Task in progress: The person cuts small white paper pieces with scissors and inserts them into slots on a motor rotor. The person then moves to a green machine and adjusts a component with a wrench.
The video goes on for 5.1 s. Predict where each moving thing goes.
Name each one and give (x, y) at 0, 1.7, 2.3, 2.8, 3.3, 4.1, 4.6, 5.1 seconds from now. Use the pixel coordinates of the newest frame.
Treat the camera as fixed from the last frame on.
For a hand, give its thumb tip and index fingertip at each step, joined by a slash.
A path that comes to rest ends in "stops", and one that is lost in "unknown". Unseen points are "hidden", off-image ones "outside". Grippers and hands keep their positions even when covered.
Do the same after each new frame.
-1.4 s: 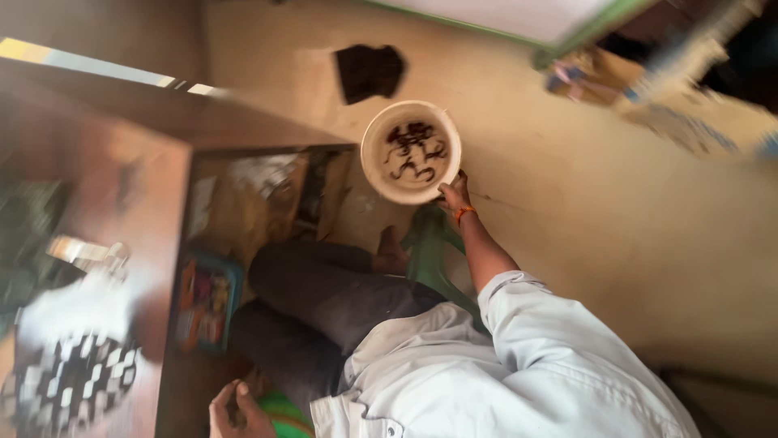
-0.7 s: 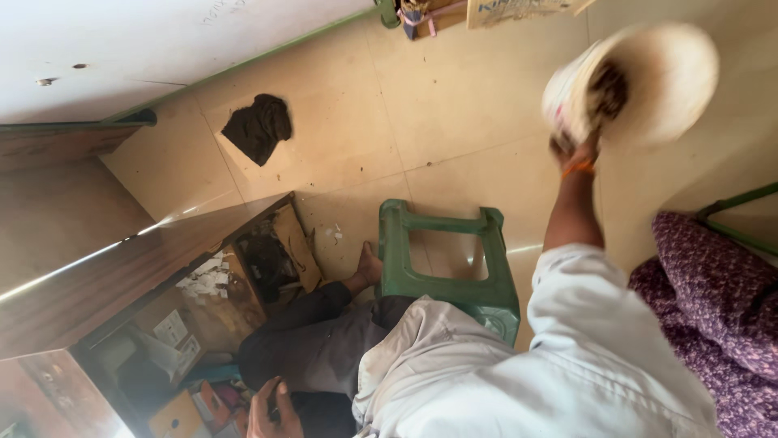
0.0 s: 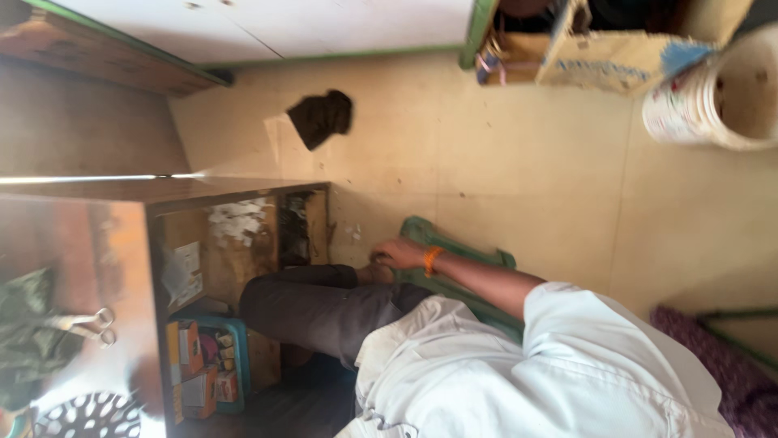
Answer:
slotted motor rotor with shaft and white paper inserts: (88, 417) (39, 391) (62, 143) outside outside outside outside outside
left hand: (273, 380)/(264, 379) (8, 398)/(35, 381) (12, 174)/(31, 147) outside outside outside outside outside
right hand: (373, 261)/(368, 257) (392, 230)/(394, 230) outside outside outside outside outside unknown

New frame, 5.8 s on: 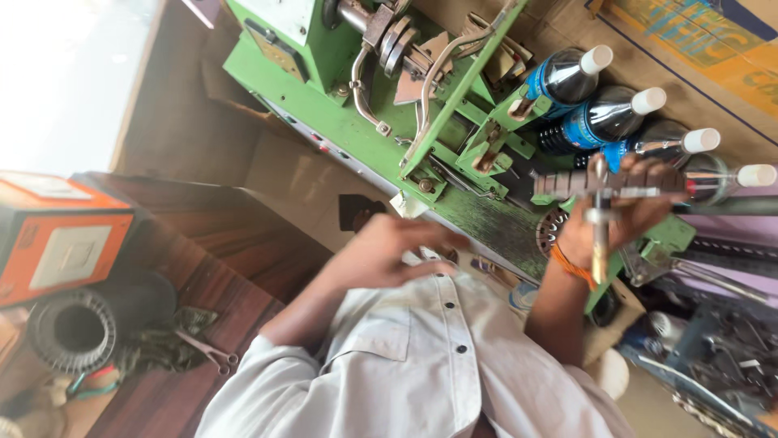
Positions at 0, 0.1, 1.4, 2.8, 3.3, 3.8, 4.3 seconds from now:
slotted motor rotor with shaft and white paper inserts: (608, 186) (592, 140) (477, 122) stops
metal winding die with silver round base: (422, 67) (422, 67) (369, 69) (312, 191) (464, 314) (597, 379) (514, 343)
left hand: (444, 272)/(454, 249) (354, 176)/(366, 172) (363, 81)/(383, 72) (354, 196)/(326, 160) (474, 343)/(467, 285) (573, 400)/(649, 359) (507, 359)/(518, 313)
right hand: (665, 200)/(644, 182) (623, 172)/(631, 165) (522, 201)/(514, 198) (526, 296)/(523, 292) (565, 339)/(562, 329) (587, 403)/(573, 388) (601, 383)/(592, 377)

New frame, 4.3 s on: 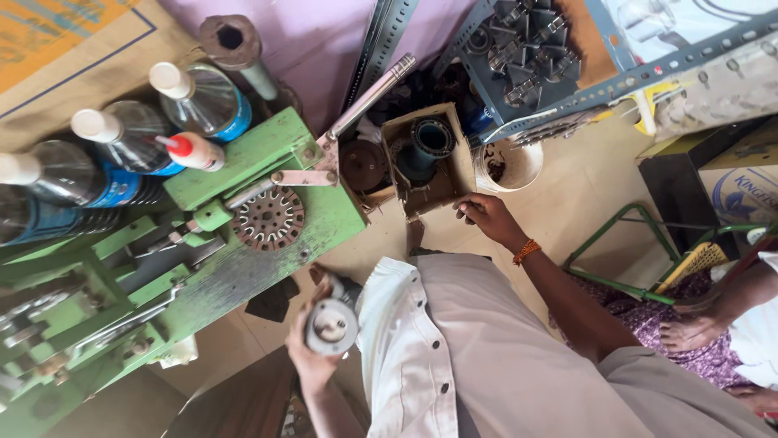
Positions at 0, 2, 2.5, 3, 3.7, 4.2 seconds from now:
metal winding die with silver round base: (332, 321) (352, 333) (376, 321) (396, 317) (328, 326) (443, 248)
metal winding die with rusty round base: hidden hidden hidden (522, 19) (331, 221) (332, 215)
left hand: (346, 333)/(311, 296) (365, 340)/(342, 320) (392, 334)/(370, 310) (415, 320)/(384, 308) (326, 357)/(287, 311) (450, 280)/(432, 242)
right hand: (461, 206)/(455, 208) (530, 64)/(536, 51) unknown

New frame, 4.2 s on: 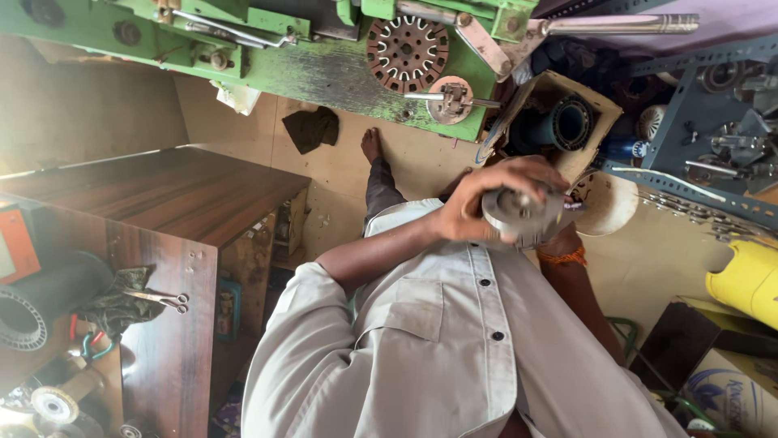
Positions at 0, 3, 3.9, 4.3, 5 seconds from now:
metal winding die with rusty round base: (451, 100) (451, 100) (461, 101) (491, 130) (711, 161)
left hand: (512, 239)/(534, 197) (436, 196)/(438, 171) (462, 124)/(465, 72) (486, 150)/(493, 117) (719, 170)/(752, 154)
right hand: (556, 188)/(513, 158) (730, 105)/(754, 121) (663, 134)/(683, 135) (563, 169)/(564, 173) (548, 342)/(549, 340)

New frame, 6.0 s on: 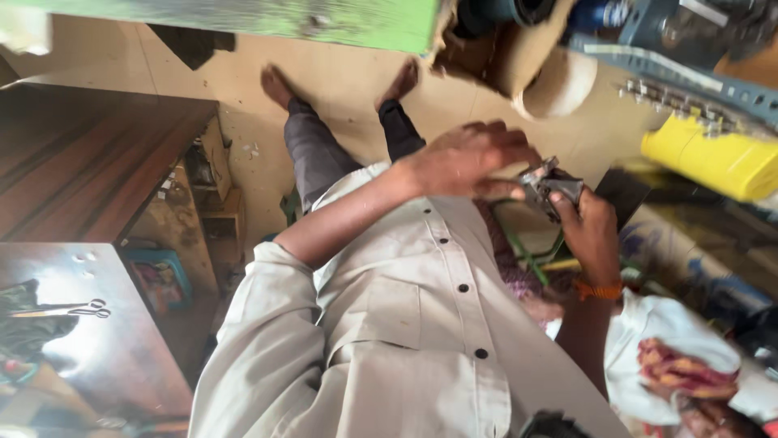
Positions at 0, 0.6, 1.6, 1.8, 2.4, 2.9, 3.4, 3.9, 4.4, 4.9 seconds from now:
metal winding die with dark round base and triangular plates: (550, 186) (240, 11) outside outside outside outside hidden hidden hidden hidden
left hand: (520, 198)/(536, 162) (15, 178)/(0, 153) outside outside outside outside unknown
right hand: (555, 196)/(560, 192) (244, 8)/outside (380, 38)/(373, 42) (347, 18)/(340, 12) (197, 29)/outside outside unknown

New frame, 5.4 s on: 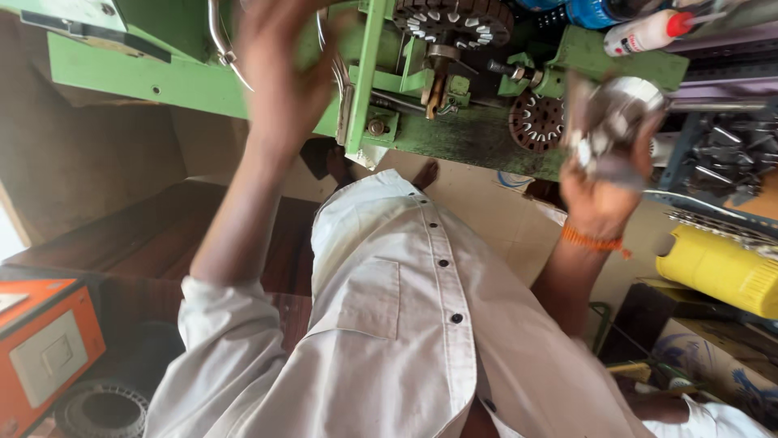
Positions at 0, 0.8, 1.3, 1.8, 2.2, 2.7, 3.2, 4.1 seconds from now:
metal winding die with dark round base and triangular plates: (614, 122) (435, 177) (423, 169) (421, 176) (472, 144) (475, 139) (478, 139) (465, 149)
thin metal hex wrench: (447, 60) (447, 60) (447, 60) (488, 133) (516, 185) (489, 166) (472, 174) (471, 169)
left hand: (347, 18)/outside (437, 197)/(432, 165) (424, 189)/(417, 162) (421, 196)/(419, 170) (469, 156)/(479, 128) (462, 149)/(480, 125) (467, 159)/(487, 124) (469, 166)/(472, 133)
right hand: (656, 123)/(628, 99) (499, 131)/(524, 109) (499, 123)/(502, 109) (460, 85)/(448, 78) (517, 190)/(513, 188) (495, 171)/(490, 171) (481, 152)/(472, 159) (482, 162)/(482, 157)

